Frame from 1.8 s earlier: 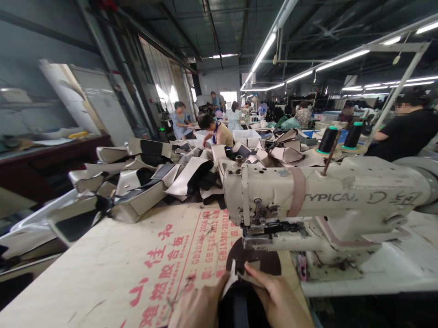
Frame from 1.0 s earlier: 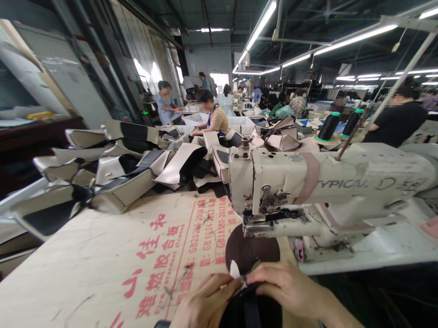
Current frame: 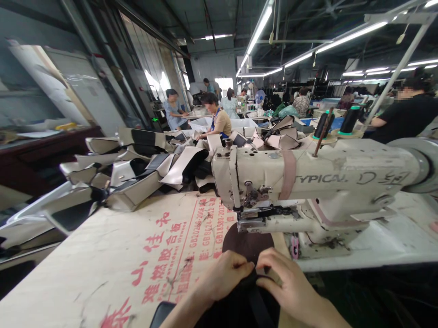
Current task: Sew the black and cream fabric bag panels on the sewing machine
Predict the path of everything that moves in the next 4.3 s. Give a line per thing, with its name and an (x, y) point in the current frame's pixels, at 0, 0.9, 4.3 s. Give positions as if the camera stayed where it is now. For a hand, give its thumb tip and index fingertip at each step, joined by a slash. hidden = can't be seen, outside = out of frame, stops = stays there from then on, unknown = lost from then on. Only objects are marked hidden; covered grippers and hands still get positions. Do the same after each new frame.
black and cream fabric bag: (240, 305) (242, 297) (188, 243)
left hand: (255, 265)/(238, 278) (221, 287)/(243, 263) (228, 259)/(229, 247)
right hand: (259, 278)/(258, 274) (253, 269)/(245, 269) unknown

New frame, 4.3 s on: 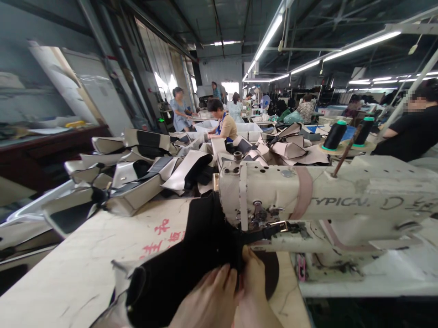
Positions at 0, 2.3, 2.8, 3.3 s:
black and cream fabric bag: (188, 264) (184, 259) (179, 257) (181, 248)
left hand: (232, 286)/(233, 271) (234, 232)/(236, 238) unknown

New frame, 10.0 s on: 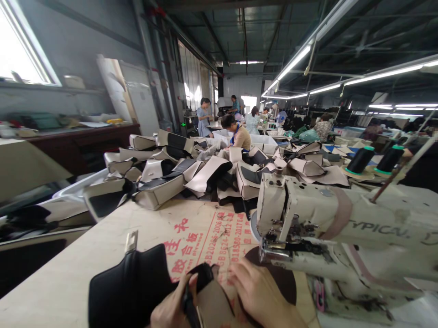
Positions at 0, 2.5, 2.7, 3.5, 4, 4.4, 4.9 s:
black and cream fabric bag: (168, 293) hidden (269, 326) outside (279, 326) outside outside

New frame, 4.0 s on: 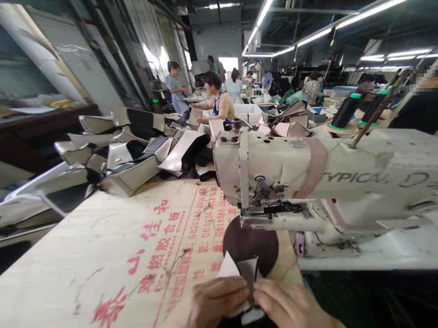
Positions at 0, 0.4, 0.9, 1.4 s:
black and cream fabric bag: (245, 296) (246, 311) outside outside
right hand: (274, 306)/(256, 296) (278, 324)/(256, 307) (266, 305)/(251, 294) (258, 288)/(244, 291)

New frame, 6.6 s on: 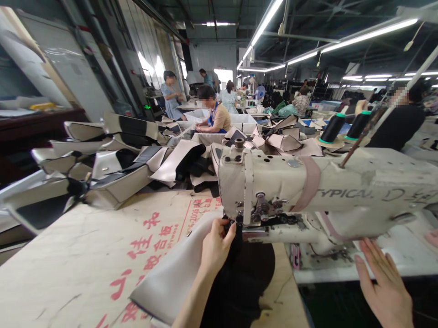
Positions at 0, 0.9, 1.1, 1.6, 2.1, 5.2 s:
black and cream fabric bag: (209, 282) (215, 277) (217, 273) (216, 282) (210, 285) (167, 327)
left hand: (233, 226)/(229, 226) (234, 226)/(228, 226) (235, 226)/(227, 226) (234, 222)/(228, 225) (233, 222)/(229, 222) (176, 298)/(186, 287)
right hand: (355, 266)/(361, 247) (240, 236)/(239, 250) (241, 235)/(242, 252) (243, 232)/(247, 251) (240, 237)/(244, 255) (259, 281)/(262, 252)

